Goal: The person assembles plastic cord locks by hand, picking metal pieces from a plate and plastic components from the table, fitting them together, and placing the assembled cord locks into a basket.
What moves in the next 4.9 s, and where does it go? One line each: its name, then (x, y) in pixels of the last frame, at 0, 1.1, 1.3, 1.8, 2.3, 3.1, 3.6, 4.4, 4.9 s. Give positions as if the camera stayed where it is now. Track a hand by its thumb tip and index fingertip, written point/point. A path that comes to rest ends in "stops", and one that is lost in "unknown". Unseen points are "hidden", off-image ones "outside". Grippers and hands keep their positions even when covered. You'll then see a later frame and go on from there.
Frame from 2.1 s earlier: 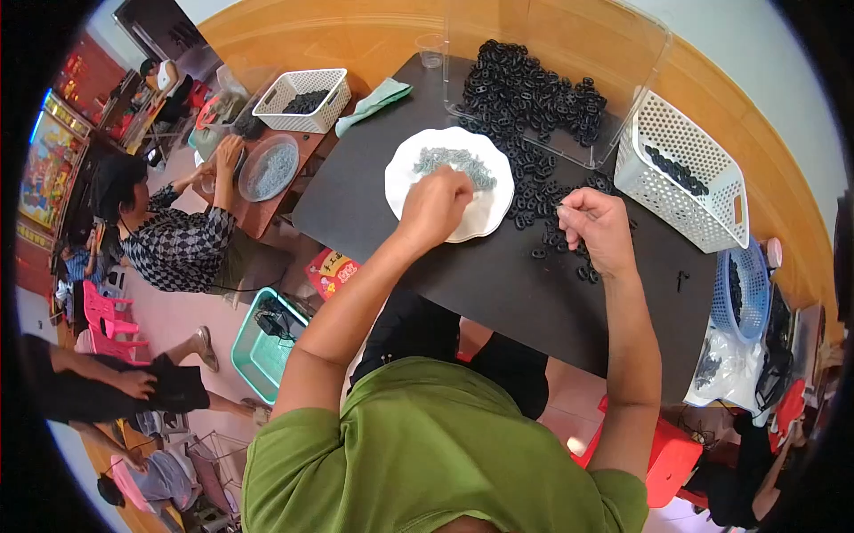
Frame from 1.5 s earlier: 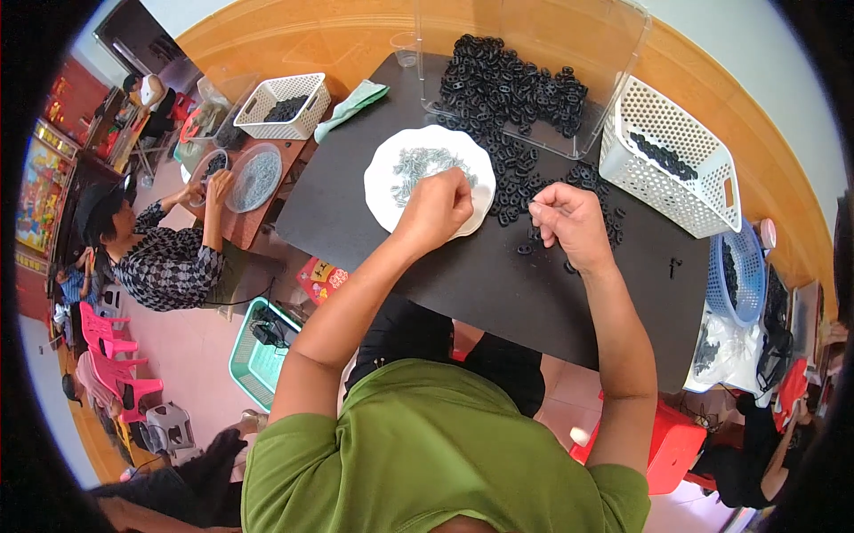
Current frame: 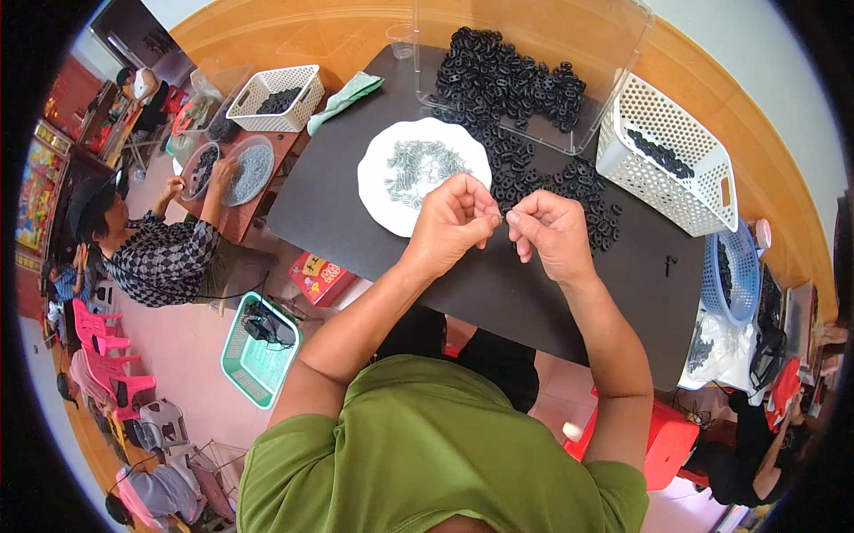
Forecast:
black plastic cord lock housing: hidden hidden hidden (524, 242) (518, 234) (517, 236) (521, 237) (533, 228) (532, 244)
black plastic cord lock plunger: hidden (574, 203) (571, 201) (557, 214) (541, 222) (534, 230) (529, 235) hidden hidden
small metal spring: (503, 217) (568, 201) (565, 200) (549, 214) (533, 225) (528, 234) hidden hidden hidden
left hand: (498, 218)/(488, 204) (518, 257)/(518, 242) (517, 250)/(515, 238) (521, 251)/(523, 243) (518, 240)/(515, 230) (514, 237)/(517, 228) (514, 237)/(517, 228) (527, 228)/(521, 235) (526, 239)/(526, 245)
right hand: (511, 214)/(514, 222) (581, 199)/(578, 205) (579, 198)/(576, 206) (565, 209)/(564, 215) (547, 224)/(544, 226) (539, 231)/(540, 235) (534, 236)/(536, 239) (540, 225)/(543, 232) (537, 250)/(532, 228)

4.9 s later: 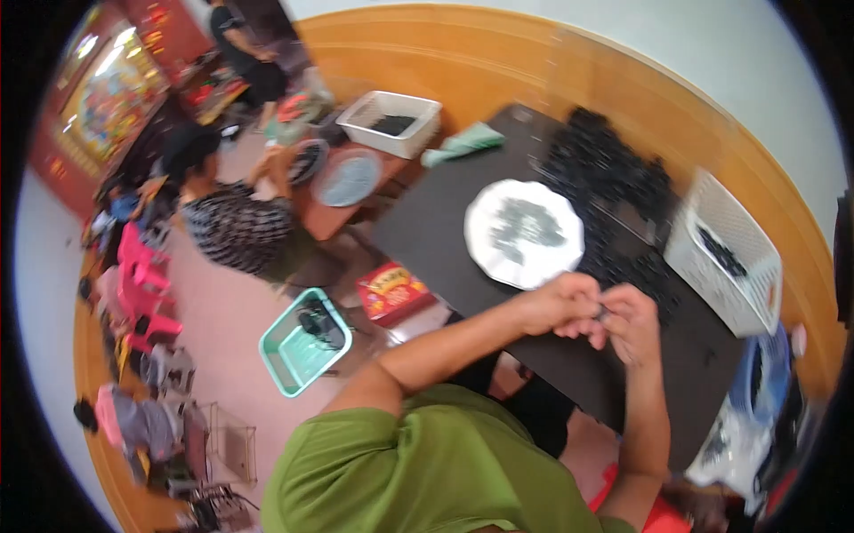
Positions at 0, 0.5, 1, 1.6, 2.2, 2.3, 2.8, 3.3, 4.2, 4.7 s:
black plastic cord lock housing: hidden hidden hidden hidden hidden hidden hidden hidden (553, 297) (534, 325)
left hand: (597, 307)/(595, 312) (590, 316)/(580, 320) (593, 300)/(584, 310) (579, 354)/(573, 349) (579, 356)/(572, 351) (580, 356)/(573, 351) (579, 356)/(573, 350) (580, 353)/(574, 348) (552, 301)/(550, 299) (533, 331)/(534, 327)
right hand: (604, 317)/(603, 299) (594, 327)/(595, 318) (595, 311)/(597, 302) (742, 258)/(749, 245) (589, 287)/(591, 279) (591, 289)/(595, 282) (584, 291)/(590, 287) (591, 285)/(595, 280) (563, 304)/(560, 303) (546, 249)/(545, 246)

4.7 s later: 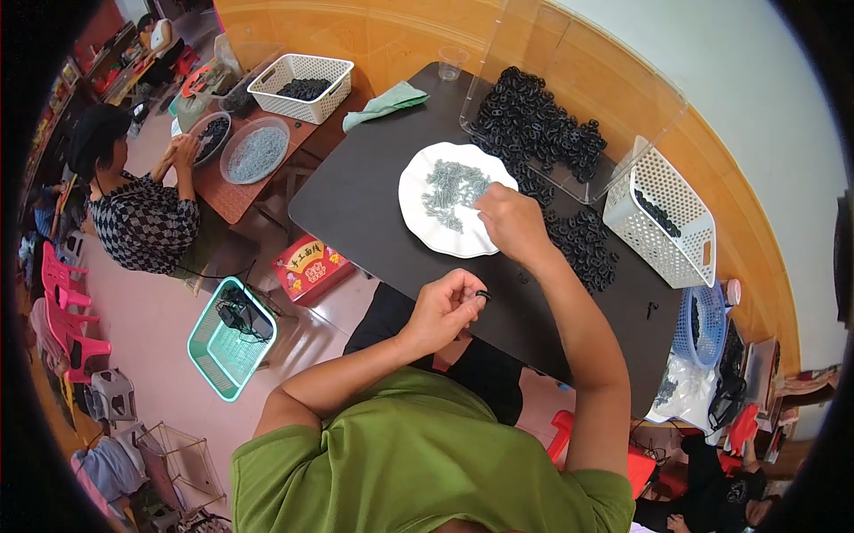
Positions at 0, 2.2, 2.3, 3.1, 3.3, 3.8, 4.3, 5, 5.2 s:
black plastic cord lock housing: (482, 294) (485, 315) (485, 315) (485, 315) (485, 315) (485, 315) (485, 315) (485, 315) (491, 308)
black plastic cord lock plunger: hidden hidden hidden (525, 242) (527, 242) (524, 244) (524, 250) (542, 252) (546, 258)
small metal spring: hidden (470, 191) (470, 191) (518, 245) (520, 247) hidden hidden (534, 252) (538, 259)
left hand: (481, 300)/(481, 296) (465, 196)/(467, 189) (467, 197)/(468, 192) (515, 241)/(517, 246) (517, 242)/(518, 249) (517, 242)/(516, 249) (514, 248)/(512, 249) (480, 329)/(481, 303) (480, 329)/(483, 307)
right hand: (484, 213)/(482, 210) (518, 282)/(524, 274) (518, 282)/(524, 273) (530, 247)/(527, 248) (533, 245)/(530, 248) (526, 250)/(528, 254) (521, 257)/(529, 264) (542, 259)/(545, 262) (545, 265)/(547, 267)

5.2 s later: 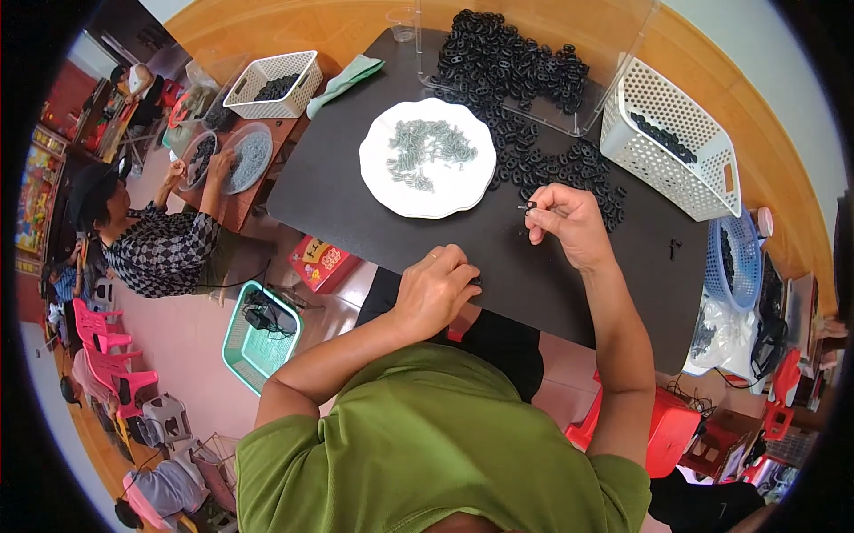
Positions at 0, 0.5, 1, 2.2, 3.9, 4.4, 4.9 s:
black plastic cord lock housing: (478, 269) (493, 246) (497, 236) (504, 228) (510, 242) (508, 247) (517, 238)
black plastic cord lock plunger: (531, 205) (537, 220) (530, 228) (515, 226) hidden hidden hidden
small metal spring: (522, 208) (527, 221) (521, 230) hidden hidden hidden hidden
left hand: (473, 293)/(471, 270) (496, 259)/(500, 248) (492, 235)/(500, 232) (495, 222)/(501, 228) (497, 234)/(501, 239) (498, 240)/(500, 246) (506, 233)/(509, 238)
right hand: (531, 214)/(534, 215) (538, 224)/(546, 227) (533, 234)/(539, 237) (518, 236)/(527, 240) (511, 257)/(505, 232) (506, 257)/(505, 239) (514, 254)/(510, 229)

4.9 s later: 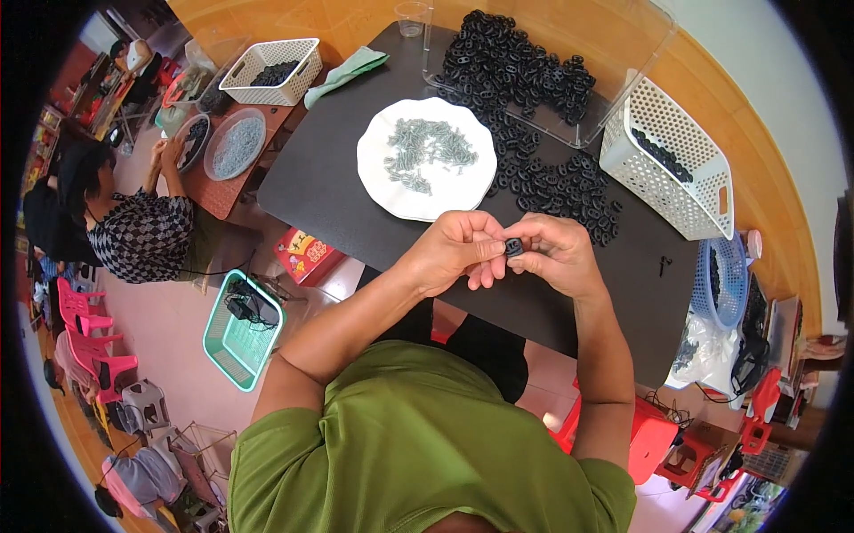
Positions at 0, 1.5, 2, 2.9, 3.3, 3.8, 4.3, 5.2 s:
left hand: (502, 240)/(505, 246) (502, 284)/(497, 278) (504, 250)/(502, 247) (455, 194)/(454, 188) (439, 167)/(439, 166) (430, 153)/(419, 153) (434, 161)/(434, 162) (449, 174)/(447, 171)
right hand: (509, 262)/(507, 237) (526, 221)/(529, 216) (532, 212)/(533, 218) (525, 221)/(527, 227) stops

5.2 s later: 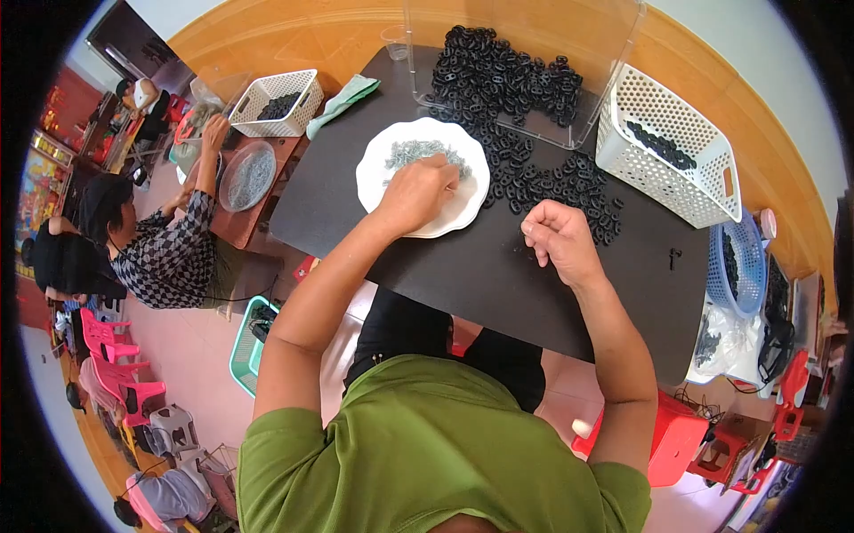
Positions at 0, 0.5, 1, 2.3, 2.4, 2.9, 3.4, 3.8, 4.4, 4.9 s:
black plastic cord lock plunger: hidden hidden hidden hidden hidden hidden (517, 230) (579, 186) (570, 190) (567, 192)
small metal spring: hidden hidden hidden hidden hidden (506, 236) (513, 231) (573, 183) (564, 186) (561, 188)
left hand: (446, 190)/(444, 187) (447, 184)/(443, 184) (448, 187)/(443, 184) (497, 233)/(500, 239) (499, 236)/(502, 241) (500, 239)/(500, 245) (509, 233)/(507, 237) (501, 201)/(506, 191) (518, 215)/(514, 211) (514, 234)/(517, 219)
right hand: (525, 226)/(527, 232) (524, 227)/(526, 232) (522, 226)/(525, 232) (517, 232)/(519, 238) (516, 233)/(519, 239) (512, 238)/(519, 246) (517, 232)/(524, 240) (583, 183)/(581, 195) (577, 185)/(574, 194) (573, 186)/(571, 195)

